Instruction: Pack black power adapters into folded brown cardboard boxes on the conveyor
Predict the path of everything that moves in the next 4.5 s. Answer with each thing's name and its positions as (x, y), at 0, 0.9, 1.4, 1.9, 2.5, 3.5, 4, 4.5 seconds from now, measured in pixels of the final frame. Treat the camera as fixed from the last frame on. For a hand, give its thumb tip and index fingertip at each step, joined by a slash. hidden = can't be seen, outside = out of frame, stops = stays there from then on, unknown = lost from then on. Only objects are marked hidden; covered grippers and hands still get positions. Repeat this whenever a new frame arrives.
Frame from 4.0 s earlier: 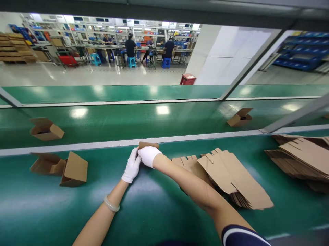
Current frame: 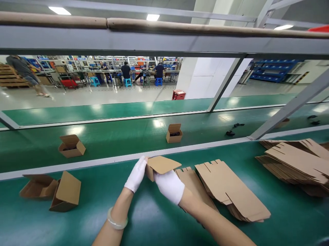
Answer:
brown cardboard box: (160, 168) (147, 173) (147, 173) (147, 173) (147, 173) (147, 173) (145, 180) (153, 176)
black power adapter: (230, 133) (224, 128) hidden hidden hidden (106, 173) (131, 169) (139, 173)
left hand: (147, 157)/(150, 157) (131, 154)/(132, 152) (131, 152)/(131, 150) (140, 156)/(138, 145) (65, 170)/(79, 156) (138, 164)/(142, 154) (140, 172)/(145, 163) (146, 174)/(150, 169)
right hand: (156, 175)/(147, 172) (218, 131)/(218, 132) unknown

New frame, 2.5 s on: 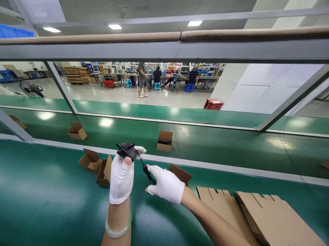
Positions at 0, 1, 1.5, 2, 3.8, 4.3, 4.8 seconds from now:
brown cardboard box: (179, 177) (179, 177) (176, 187) (184, 185) (161, 144) stops
brown cardboard box: (224, 213) (224, 213) (224, 213) (224, 213) (227, 232) (221, 215) (195, 192)
black power adapter: hidden (198, 169) (188, 172) (184, 178) hidden hidden hidden
left hand: (129, 155)/(133, 145) (180, 168)/(181, 159) (170, 176)/(176, 169) (176, 180)/(180, 176) (195, 201)/(184, 205) unknown
right hand: (147, 186)/(146, 165) (183, 164)/(178, 160) (183, 177)/(176, 172) (179, 186)/(174, 182) (218, 195)/(221, 197) (224, 187)/(229, 196) (208, 186)/(208, 181)

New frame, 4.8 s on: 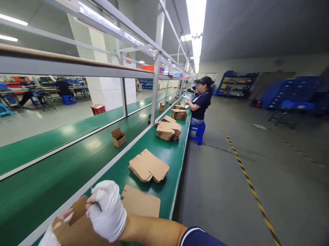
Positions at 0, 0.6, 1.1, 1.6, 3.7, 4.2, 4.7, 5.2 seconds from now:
brown cardboard box: (82, 226) outside outside outside outside stops
black power adapter: hidden (122, 136) (122, 136) (122, 136) (92, 162) hidden hidden outside
left hand: (73, 214)/(80, 200) (58, 224)/(65, 207) (81, 242)/(75, 234) outside/(74, 235) (12, 241)/(12, 231) unknown
right hand: (88, 205)/(87, 200) outside/(72, 233) (103, 193)/(100, 183) (91, 219)/(79, 213) (88, 157)/(91, 160) outside outside outside

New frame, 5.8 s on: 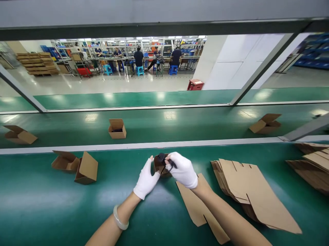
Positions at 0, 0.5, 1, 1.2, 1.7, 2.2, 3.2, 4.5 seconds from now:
brown cardboard box: (162, 167) (165, 168) (165, 165) (164, 165) (162, 164) (164, 165) (102, 130) (102, 130)
brown cardboard box: (202, 208) (202, 208) (202, 208) (202, 208) (202, 208) (202, 208) (191, 193) (167, 193)
black power adapter: (162, 159) (162, 172) (158, 168) (160, 167) (156, 166) (158, 166) (104, 131) (104, 131)
left hand: (157, 169)/(155, 155) (155, 173)/(156, 159) (157, 174)/(157, 161) (155, 171)/(156, 160) (153, 171)/(153, 158) (154, 170)/(154, 160) (168, 161)/(165, 156) (176, 192)/(173, 180)
right hand: (169, 159)/(166, 160) (165, 179)/(161, 174) (163, 176)/(160, 174) (163, 172)/(164, 173) (161, 175)/(159, 171) (158, 179)/(158, 175) (197, 167)/(203, 173) (179, 179)/(177, 181)

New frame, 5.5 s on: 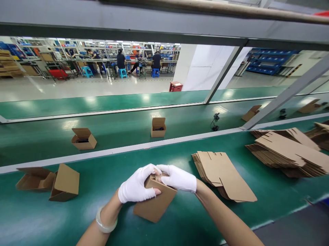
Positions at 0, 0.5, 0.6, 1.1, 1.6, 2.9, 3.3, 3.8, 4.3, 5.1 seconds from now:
brown cardboard box: (156, 197) (157, 171) stops
black power adapter: (215, 128) (215, 128) (215, 128) (202, 127) (156, 131) (133, 154) (153, 158) (142, 151) (127, 151) (147, 156)
left hand: (159, 186)/(157, 175) (145, 157)/(147, 158) (146, 158)/(147, 158) (141, 151)/(140, 151) (147, 143)/(142, 133) (146, 158)/(148, 149) (157, 160)/(160, 153) (147, 149)/(159, 151) (137, 150)/(136, 144) (152, 163)/(148, 144)
right hand: (160, 173)/(153, 172) (166, 169)/(162, 160) (169, 167)/(165, 162) (196, 122)/(197, 123) (160, 131)/(157, 134) (148, 155)/(145, 147) (158, 158)/(157, 153) (161, 158)/(155, 153) (160, 157)/(159, 145) (157, 153)/(156, 153)

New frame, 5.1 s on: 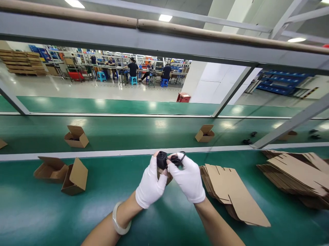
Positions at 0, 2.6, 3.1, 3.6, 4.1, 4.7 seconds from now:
brown cardboard box: (235, 192) hidden (174, 175) (162, 186) (171, 189) (181, 185)
black power adapter: (162, 160) (171, 134) stops
left hand: (163, 168)/(160, 149) (168, 150)/(166, 145) (162, 151)/(167, 152) (163, 154)/(168, 153) (174, 182)/(179, 165) (178, 179)/(174, 172)

